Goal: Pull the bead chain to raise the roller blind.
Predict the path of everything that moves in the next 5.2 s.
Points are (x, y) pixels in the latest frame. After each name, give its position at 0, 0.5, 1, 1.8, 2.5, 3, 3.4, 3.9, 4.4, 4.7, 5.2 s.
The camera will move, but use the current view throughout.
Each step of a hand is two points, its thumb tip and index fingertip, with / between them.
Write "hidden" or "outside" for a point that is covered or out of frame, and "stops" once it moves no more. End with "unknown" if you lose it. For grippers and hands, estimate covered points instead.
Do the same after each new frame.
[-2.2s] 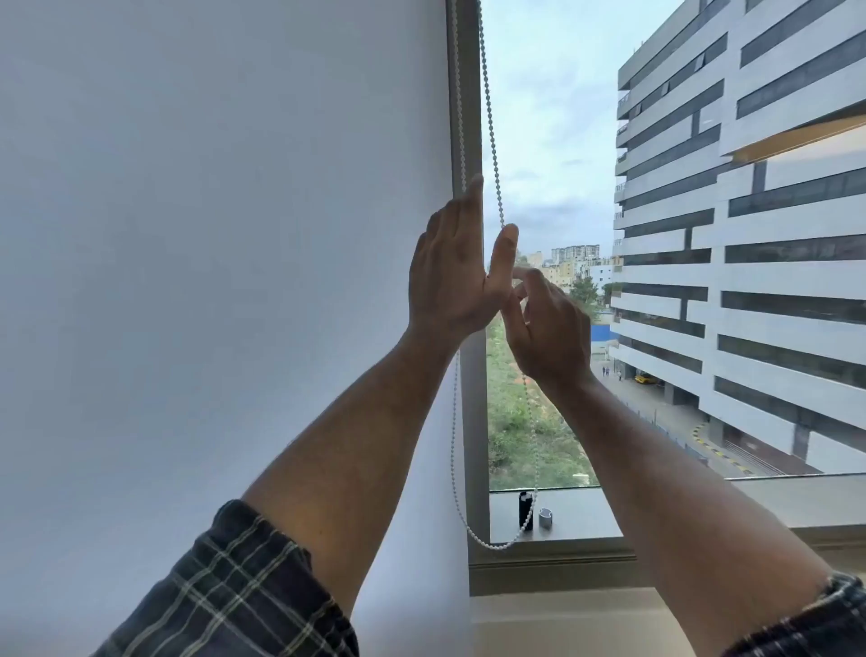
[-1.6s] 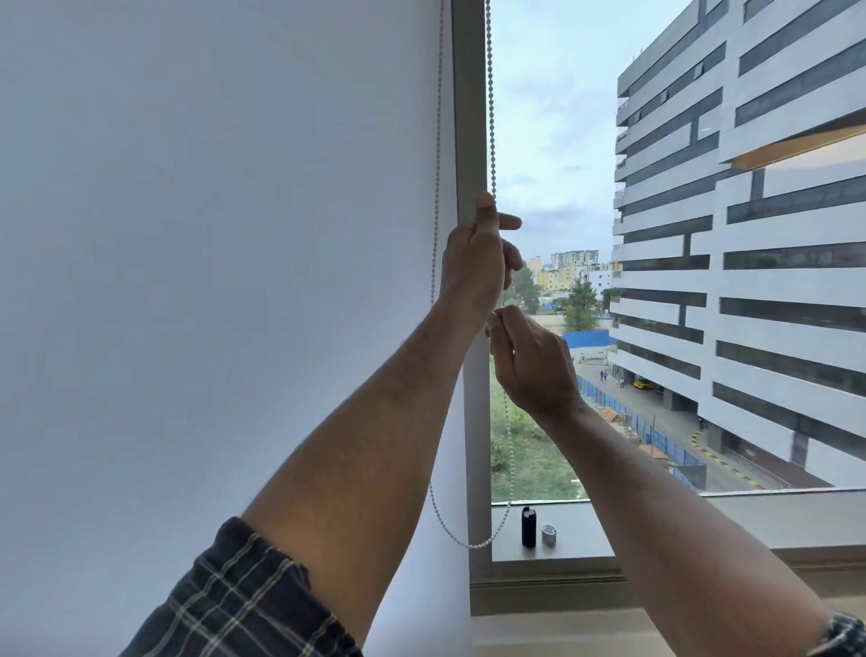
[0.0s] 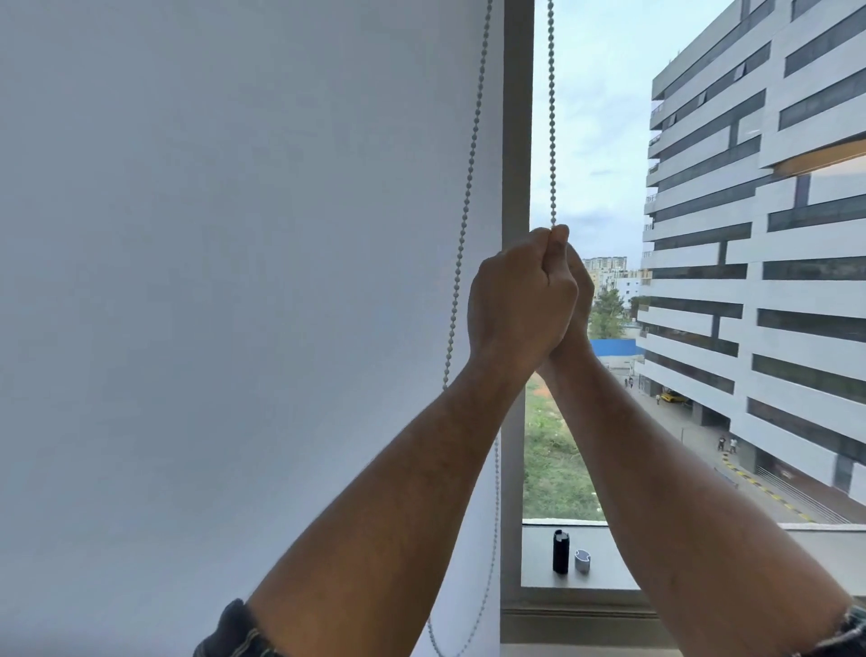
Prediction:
white bead chain: (553, 228) (603, 247) (476, 311) (452, 220) (479, 301) (517, 244) (476, 332) (473, 263) (488, 354) (506, 236) (469, 258)
white roller blind: (250, 325) (250, 325) (250, 325) (251, 306) (252, 285) (269, 294) (289, 287) (290, 289) (292, 293) (288, 288) (268, 264)
left hand: (552, 232)/(561, 252) (604, 250)/(587, 280) (471, 195)/(455, 185) (441, 230)/(467, 250) (469, 364)/(489, 377) (479, 339)/(498, 347) (489, 182)/(513, 193) (469, 285)/(482, 305) (486, 393)/(499, 412) (474, 353)/(487, 371) (466, 197)/(495, 224)

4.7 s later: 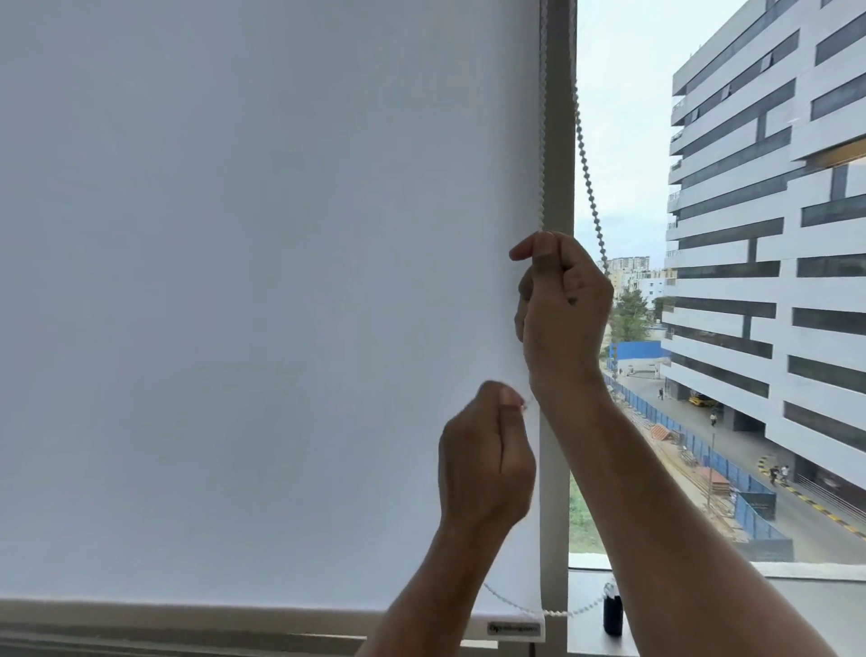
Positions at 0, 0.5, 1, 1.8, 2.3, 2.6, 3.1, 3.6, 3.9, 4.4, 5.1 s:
white bead chain: (543, 237) (496, 265) (471, 213) (507, 214) (477, 287) (468, 283) (492, 272) (507, 249) (483, 241) (474, 232) (529, 228)
white roller blind: (271, 309) (250, 279) (251, 274) (244, 253) (260, 225) (259, 218) (244, 186) (247, 170) (238, 139) (229, 123) (206, 68)
left hand: (505, 382)/(521, 403) (492, 190)/(527, 223) (462, 213)/(487, 243) (476, 262)/(483, 271) (477, 161)/(502, 189) (461, 177)/(481, 207) (487, 295)/(499, 323) (471, 183)/(478, 201) (475, 109)/(500, 140) (467, 123)/(494, 149) (529, 259)/(537, 288)
right hand: (541, 246)/(513, 259) (488, 375)/(471, 397) (509, 219)/(483, 212) (503, 206)/(492, 246) (465, 315)/(459, 348) (499, 273)/(469, 281) (500, 108)/(458, 131) (502, 169)/(490, 198) (480, 262)/(474, 277) (513, 198)/(490, 186) (541, 95)/(516, 137)

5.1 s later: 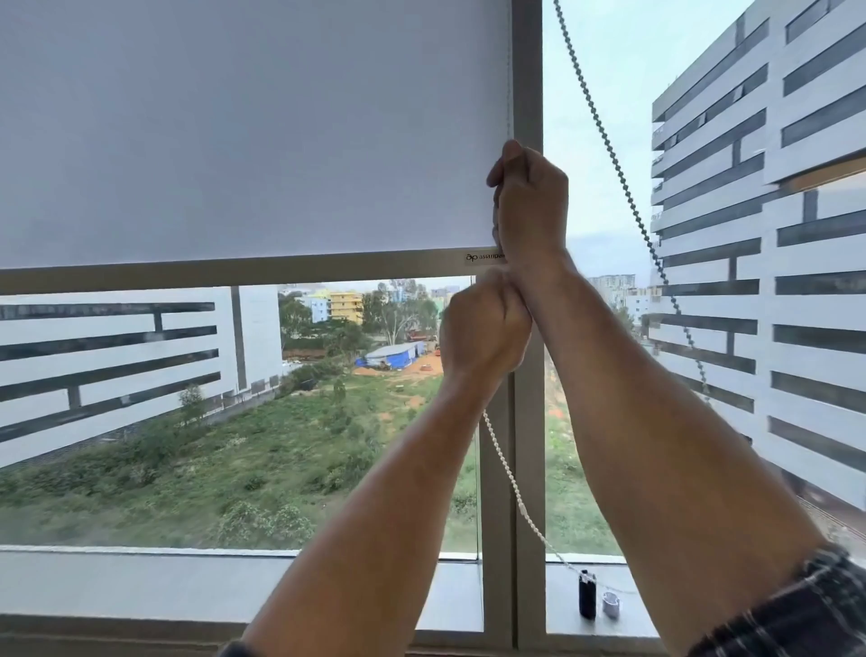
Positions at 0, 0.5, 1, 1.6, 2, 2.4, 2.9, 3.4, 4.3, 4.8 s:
white bead chain: (503, 257) (479, 264) (480, 231) (510, 308) (491, 250) (479, 308) (489, 269) (493, 299) (473, 289) (493, 288)
white roller blind: (254, 141) (261, 113) (266, 90) (240, 56) (257, 26) (263, 5) hidden hidden hidden hidden
left hand: (504, 283)/(510, 306) (481, 139)/(500, 160) (481, 241)/(490, 254) (504, 333)/(512, 353) (459, 175)/(477, 194) (474, 172)/(494, 209) (489, 277)/(502, 311) (485, 317)/(496, 343) (464, 166)/(473, 214) (491, 302)/(499, 344)
right hand: (511, 154)/(491, 187) (483, 274)/(466, 300) (514, 226)/(489, 221) (509, 178)/(491, 213) (492, 255)/(481, 290) (466, 319)/(461, 353) (522, 170)/(483, 187) (499, 194)/(488, 238) (479, 282)/(458, 316) (503, 142)/(459, 165)

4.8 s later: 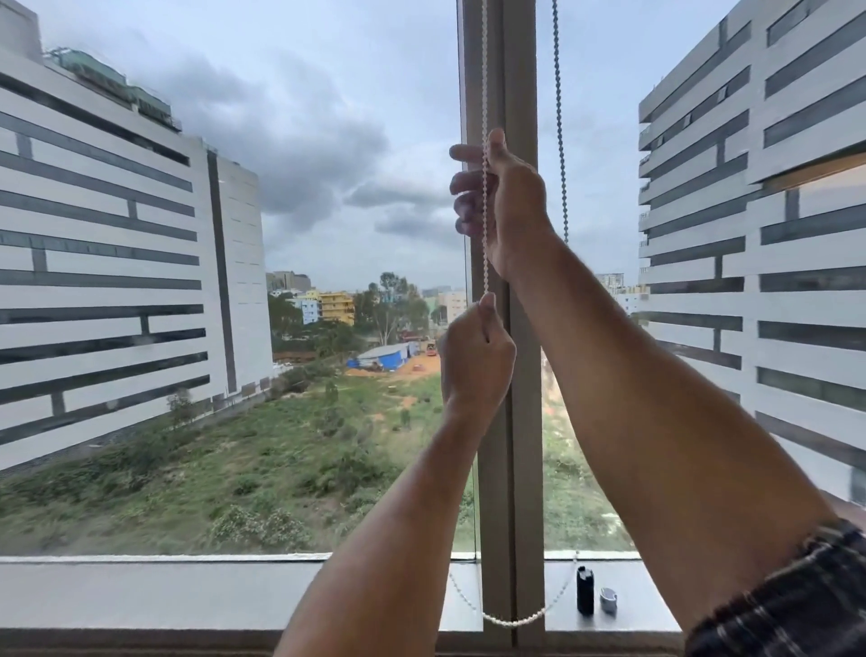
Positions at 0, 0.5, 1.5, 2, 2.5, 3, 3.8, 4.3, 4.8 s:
white bead chain: (486, 284) (487, 312) (484, 269) (486, 310) (451, 312) (493, 273) (489, 280) (478, 314) (506, 292)
left hand: (484, 298)/(492, 341) (453, 228)/(468, 242) (478, 279)/(495, 311) (457, 276)/(471, 295) (448, 170)/(469, 215) (491, 278)/(502, 320) (464, 200)/(482, 227) (472, 192)/(478, 238) (503, 304)/(514, 346)
right hand: (494, 139)/(451, 162) (476, 208)/(464, 237) (496, 171)/(458, 191) (482, 211)/(476, 244) (450, 328)/(445, 360) (520, 185)/(482, 196) (483, 279)/(475, 318) (477, 317)/(459, 336) (505, 173)/(472, 187)

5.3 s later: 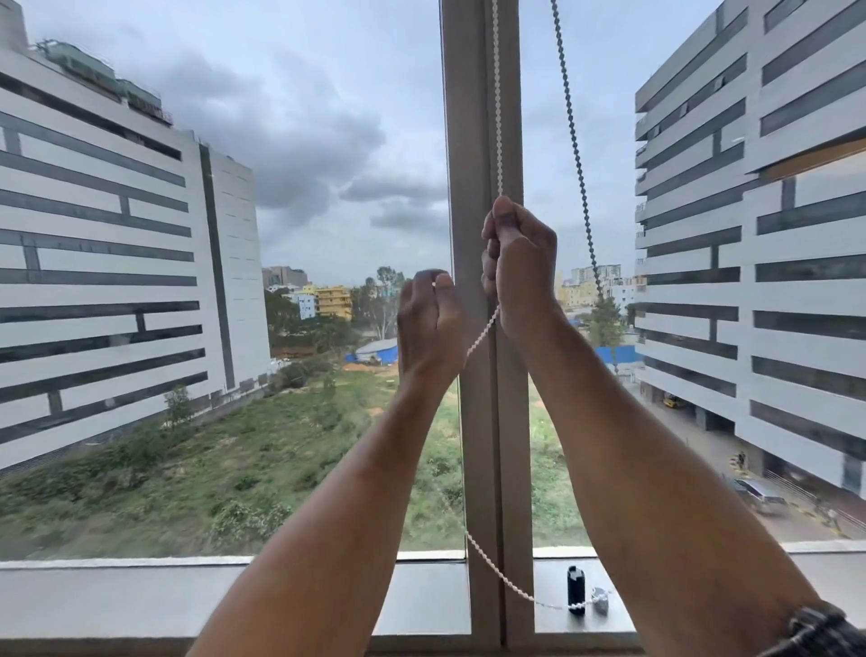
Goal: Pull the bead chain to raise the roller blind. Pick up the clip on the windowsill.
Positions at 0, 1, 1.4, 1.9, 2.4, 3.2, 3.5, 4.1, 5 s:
white bead chain: (498, 309) (458, 308) (472, 323) (484, 349) (479, 445) stops
black cylindrical clip body: (576, 591) (576, 591) (576, 591) (576, 591) (576, 591) hidden hidden (584, 589) (559, 571)
small silver clip cap: (599, 600) (599, 600) (599, 600) (599, 600) (599, 600) (599, 600) (599, 600) (599, 588) (588, 575)
left hand: (437, 273)/(451, 282) (460, 202)/(482, 217) (469, 234)/(487, 251) (485, 253)/(493, 265) (538, 288)/(537, 289) (592, 523)/(591, 491) (585, 567)/(570, 533) (561, 597)/(563, 574) (566, 577)/(547, 571)
right hand: (497, 208)/(487, 240) (461, 245)/(436, 263) (478, 275)/(455, 294) (493, 297)/(487, 297) (595, 310)/(597, 304) (605, 500)/(604, 495) (585, 565)/(589, 547) (583, 600)/(580, 582) (585, 571)/(585, 557)

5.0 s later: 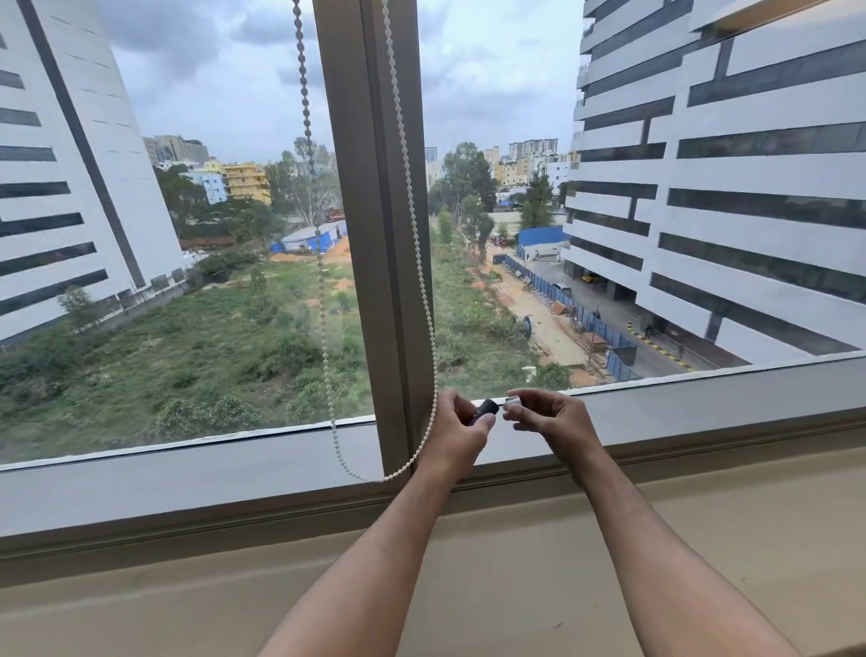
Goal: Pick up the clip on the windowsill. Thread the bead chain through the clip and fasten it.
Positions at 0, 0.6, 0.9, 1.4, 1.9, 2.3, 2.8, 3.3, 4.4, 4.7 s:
white bead chain: (422, 284) (422, 284) (422, 284) (401, 277) (355, 293) (397, 285) (418, 288) (406, 301) (413, 427) (399, 423)
black cylindrical clip body: (484, 412) (464, 409) (452, 421) (426, 371) (408, 390) (347, 404) (381, 447) (396, 448) stops
small silver clip cap: (511, 405) (469, 395) (451, 348) hidden hidden hidden hidden hidden hidden hidden
left hand: (491, 416)/(474, 413) (467, 419)/(472, 409) (450, 428)/(468, 425) (426, 388)/(434, 360) (402, 389)/(395, 376) (375, 401)/(344, 396) (399, 453)/(396, 434) (411, 449)/(395, 425) (416, 430)/(410, 421) (411, 429)/(402, 417)
right hand: (508, 410)/(508, 399) (484, 392)/(477, 375) (488, 329)/(479, 327) (398, 341)/(372, 355) (389, 407)/(364, 389) (395, 375)/(390, 394) (410, 415)/(418, 423) (415, 432)/(420, 445) (445, 394)/(424, 396) (418, 421)/(414, 421)

